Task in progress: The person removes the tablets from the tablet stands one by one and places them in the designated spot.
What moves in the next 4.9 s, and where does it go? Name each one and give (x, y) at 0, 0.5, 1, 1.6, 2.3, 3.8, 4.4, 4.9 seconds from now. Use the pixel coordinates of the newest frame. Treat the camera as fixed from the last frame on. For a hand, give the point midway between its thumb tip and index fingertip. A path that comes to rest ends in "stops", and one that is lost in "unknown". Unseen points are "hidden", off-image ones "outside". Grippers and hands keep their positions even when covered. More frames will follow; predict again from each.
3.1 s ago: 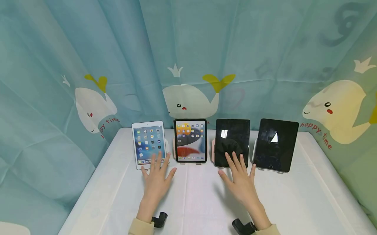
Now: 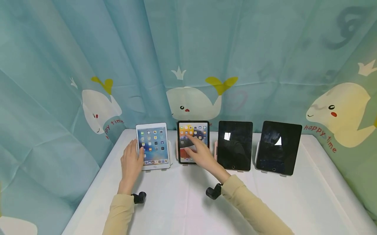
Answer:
left hand: (137, 144) (135, 140) (134, 135) stops
right hand: (185, 142) (178, 137) (171, 134) (166, 135) (164, 130) stops

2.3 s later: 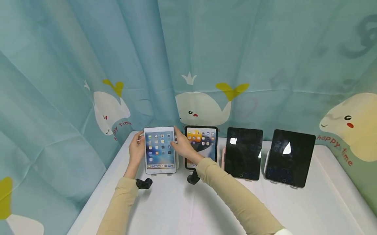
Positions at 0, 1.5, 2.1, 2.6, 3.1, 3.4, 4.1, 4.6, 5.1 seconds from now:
white tablet: (160, 150) (160, 151) (160, 150) (160, 152) (160, 156) (159, 159) (157, 170) (156, 178) (154, 185)
left hand: (142, 135) (141, 134) (142, 135) (142, 135) (140, 138) (140, 141) (140, 150) (139, 155) (139, 162)
right hand: (172, 134) (172, 132) (173, 132) (174, 133) (174, 136) (174, 140) (174, 150) (173, 157) (172, 163)

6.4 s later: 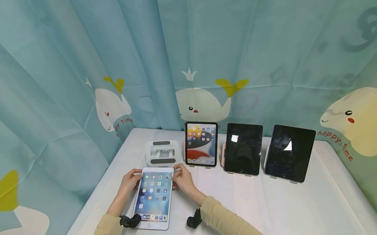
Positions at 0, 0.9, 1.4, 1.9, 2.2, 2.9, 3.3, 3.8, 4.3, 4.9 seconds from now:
left hand: (140, 174) (141, 178) (141, 179) (142, 178) (144, 177) (161, 168) (169, 160) (177, 151) (181, 143) (183, 134)
right hand: (172, 175) (174, 180) (174, 180) (174, 180) (177, 178) (193, 169) (201, 163) (213, 151) (219, 141) (220, 131)

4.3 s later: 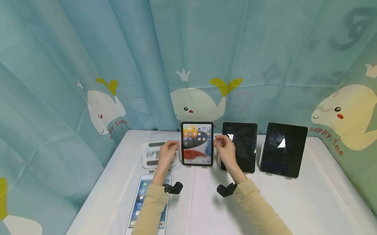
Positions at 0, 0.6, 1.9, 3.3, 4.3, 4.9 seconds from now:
black tablet with colorful lit screen: (197, 144) (197, 144) (197, 144) (197, 145) (196, 149) (195, 160)
left hand: (177, 143) (179, 135) (181, 129) (181, 130) (179, 134) (178, 143)
right hand: (215, 140) (215, 130) (212, 126) (213, 127) (213, 131) (212, 140)

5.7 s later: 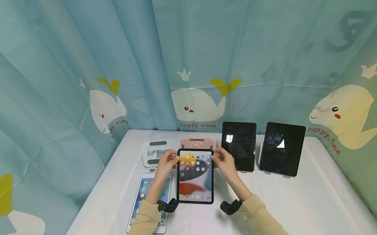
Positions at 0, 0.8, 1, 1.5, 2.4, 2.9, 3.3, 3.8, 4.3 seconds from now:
black tablet with colorful lit screen: (196, 176) (196, 186) (196, 188) (195, 193) stops
left hand: (178, 156) (179, 166) (180, 167) (179, 171) (179, 174) (180, 176) (180, 176) (180, 177) (186, 173)
right hand: (212, 155) (212, 164) (212, 165) (212, 171) (212, 173) (211, 173) (211, 174) (213, 177) (220, 179)

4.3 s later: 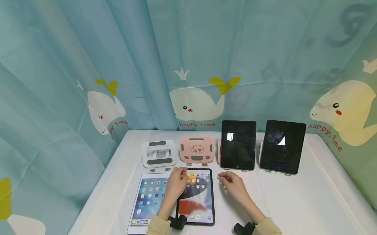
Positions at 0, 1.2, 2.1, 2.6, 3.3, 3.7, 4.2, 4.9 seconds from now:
left hand: (186, 173) (212, 151) (214, 138) (217, 135) (221, 128) stops
right hand: (220, 178) (244, 165) (258, 140) (259, 132) (257, 126) stops

